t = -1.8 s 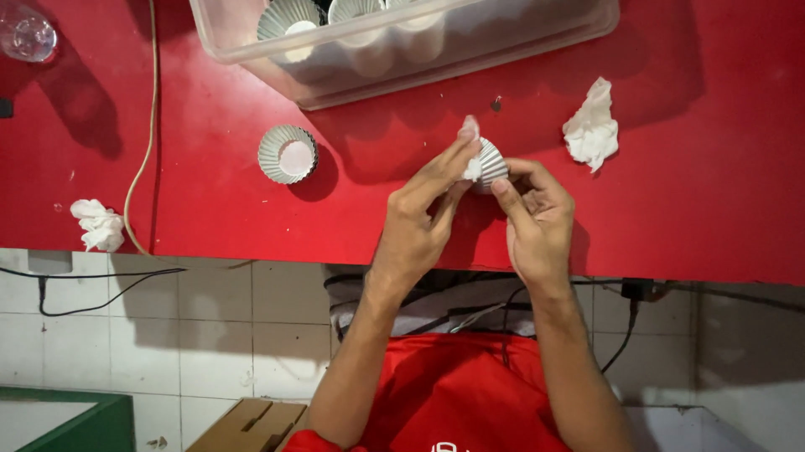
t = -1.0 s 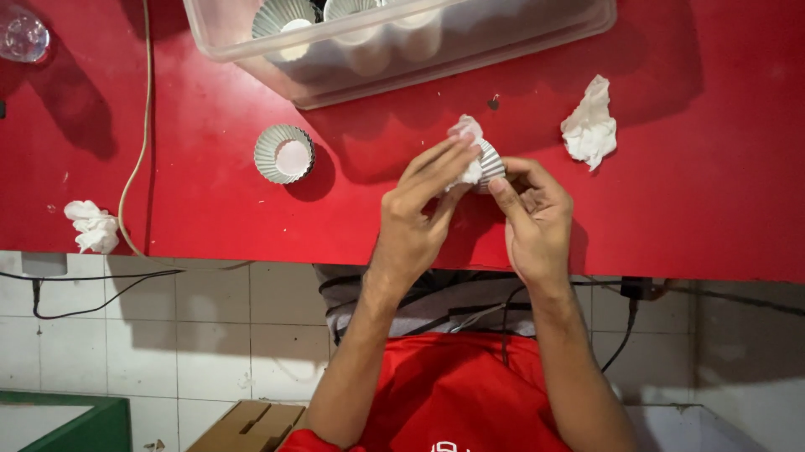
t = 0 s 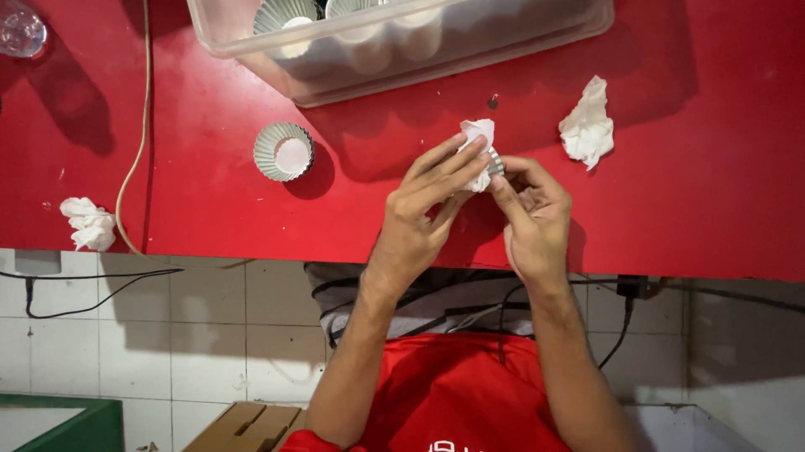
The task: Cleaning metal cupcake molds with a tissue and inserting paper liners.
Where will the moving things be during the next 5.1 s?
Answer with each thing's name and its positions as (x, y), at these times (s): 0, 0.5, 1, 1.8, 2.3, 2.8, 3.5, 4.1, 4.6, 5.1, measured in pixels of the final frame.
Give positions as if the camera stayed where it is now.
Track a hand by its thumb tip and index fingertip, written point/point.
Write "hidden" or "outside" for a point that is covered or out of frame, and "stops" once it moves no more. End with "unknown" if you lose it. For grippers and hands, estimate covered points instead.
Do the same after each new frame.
crumpled white tissue: (477, 149) (471, 150) (473, 152) (471, 156) (464, 158) (466, 154) (473, 152) (461, 155) (474, 153) (473, 153)
left hand: (479, 188)/(491, 156) (475, 177)/(480, 136) (477, 185)/(485, 149) (480, 186)/(484, 146) (464, 170)/(474, 131) (471, 176)/(478, 141) (479, 186)/(487, 156) (468, 174)/(473, 139) (481, 184)/(491, 157) (480, 183)/(489, 154)

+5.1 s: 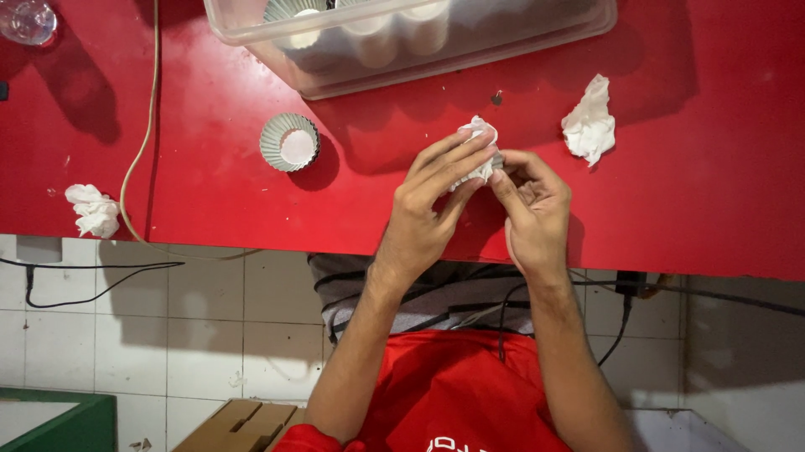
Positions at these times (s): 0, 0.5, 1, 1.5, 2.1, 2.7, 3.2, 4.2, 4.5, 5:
crumpled white tissue: (479, 147) (476, 149) (474, 148) (459, 152) (458, 152) (477, 147) (474, 148) (465, 146) (462, 145) (469, 152)
left hand: (485, 178)/(495, 148) (486, 175)/(489, 134) (485, 179)/(488, 140) (471, 168)/(470, 127) (469, 170)/(466, 127) (484, 179)/(493, 143) (486, 178)/(489, 139) (475, 170)/(478, 132) (469, 169)/(475, 132) (473, 172)/(481, 136)

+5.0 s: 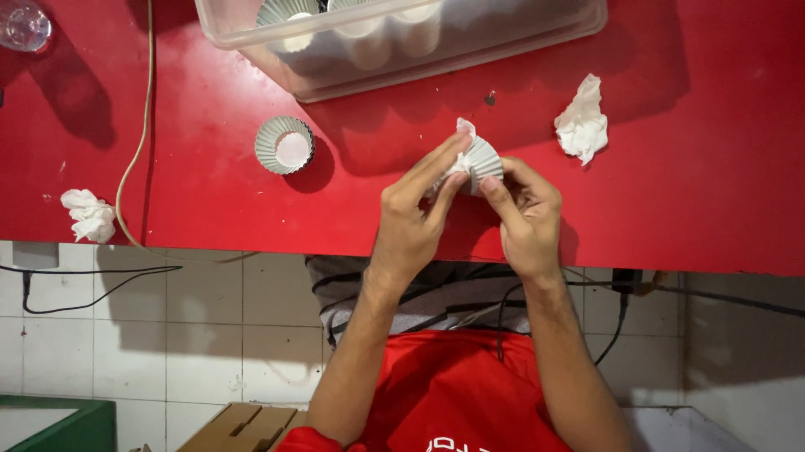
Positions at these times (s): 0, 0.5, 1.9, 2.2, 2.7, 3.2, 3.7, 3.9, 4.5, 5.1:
left hand: (466, 172)/(473, 137) (473, 177)/(480, 139) (467, 175)/(469, 135) (466, 173)/(466, 133) (475, 178)/(487, 142) (464, 172)/(466, 132) (471, 179)/(483, 142) (469, 174)/(477, 133) (466, 180)/(462, 136) (478, 185)/(489, 149)

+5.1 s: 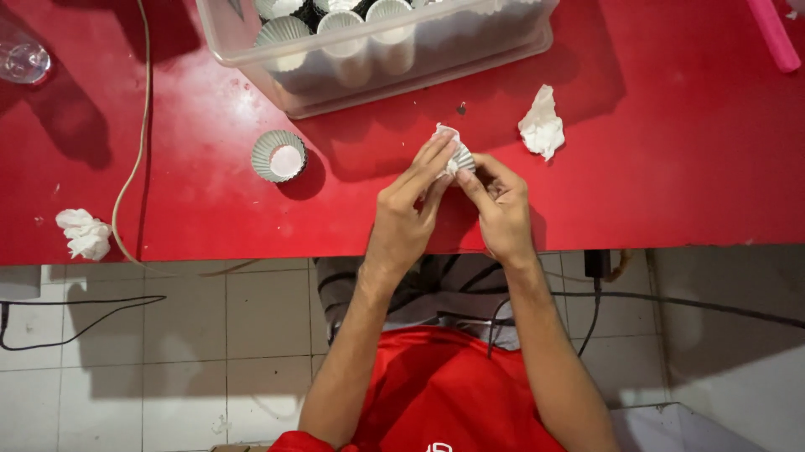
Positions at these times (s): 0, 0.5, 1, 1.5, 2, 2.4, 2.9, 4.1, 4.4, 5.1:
fluted metal cupcake mold: (458, 161) (458, 160) (469, 176) (467, 163) (483, 159) (478, 165) (466, 162) (464, 159) (466, 162) (480, 175)
crumpled white tissue: (447, 149) (433, 145) (449, 145) (454, 137) (469, 146) (470, 138) (444, 137) (439, 155) (446, 143) (464, 162)
left hand: (453, 174)/(459, 141) (444, 164)/(443, 127) (453, 174)/(460, 139) (462, 169)/(467, 134) (476, 161)/(476, 124) (470, 170)/(482, 141) (449, 168)/(453, 132) (447, 168)/(445, 129) (450, 171)/(454, 132) (458, 207)/(472, 152)
right hand: (456, 172)/(448, 161) (463, 176)/(457, 167) (476, 178)/(466, 174) (468, 170)/(456, 166) (489, 171)/(477, 167) (481, 171)/(469, 164) (472, 174)/(464, 165) (470, 173)/(462, 163) (473, 174)/(465, 164) (485, 196)/(474, 180)

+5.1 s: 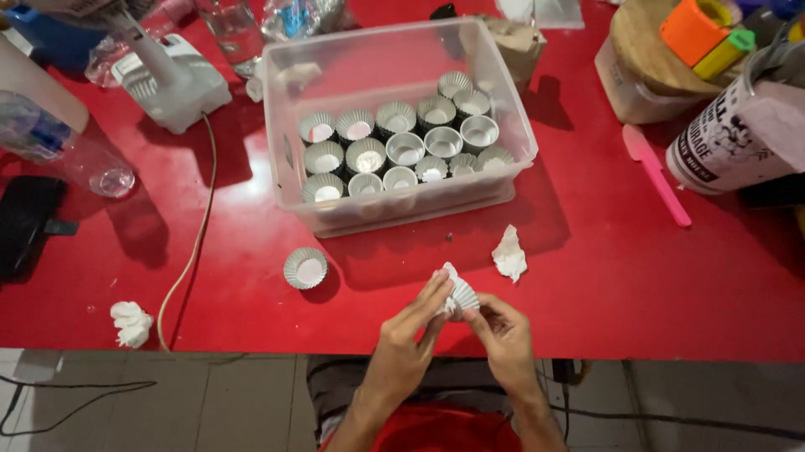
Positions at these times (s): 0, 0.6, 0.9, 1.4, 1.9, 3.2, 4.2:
fluted metal cupcake mold: (462, 299) (476, 348) (499, 366) (503, 347) (519, 353) (475, 362) (479, 356)
crumpled white tissue: (449, 290) (451, 341) (486, 348) (483, 335) (508, 326) (456, 334) (453, 339)
left hand: (447, 320)/(454, 284) (457, 374)/(451, 327) (484, 393)/(497, 361) (486, 365)/(485, 323) (512, 371)/(518, 336) (460, 371)/(467, 344) (456, 361)/(456, 326)
right hand: (466, 314)/(458, 302) (481, 376)/(479, 350) (499, 389)/(496, 357) (509, 380)/(508, 353) (525, 376)/(520, 342) (476, 382)/(476, 353) (486, 388)/(488, 360)

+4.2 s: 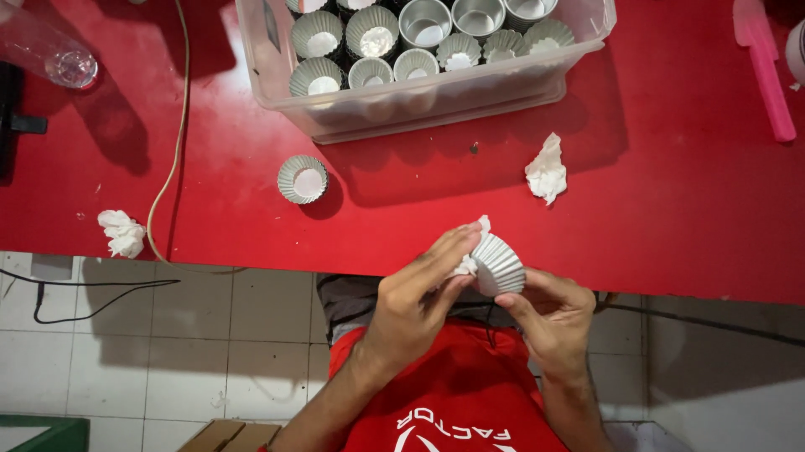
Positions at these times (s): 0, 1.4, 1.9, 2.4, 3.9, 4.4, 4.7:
fluted metal cupcake mold: (497, 266) (483, 277) (486, 277) (484, 279) (492, 288) stops
crumpled white tissue: (470, 255) (462, 256) (472, 255) (477, 258) (485, 269) stops
left hand: (472, 280)/(477, 241) (458, 289)/(467, 253) (470, 293)/(477, 253) (479, 296)/(490, 264) (484, 307)/(496, 274) (478, 305)/(487, 269) (477, 304)/(486, 266)
right hand: (500, 301)/(507, 272) (490, 305)/(490, 280) (487, 303)/(485, 280) (484, 299)/(482, 272) (489, 310)/(487, 285) (495, 310)/(495, 290) (491, 307)/(488, 280)

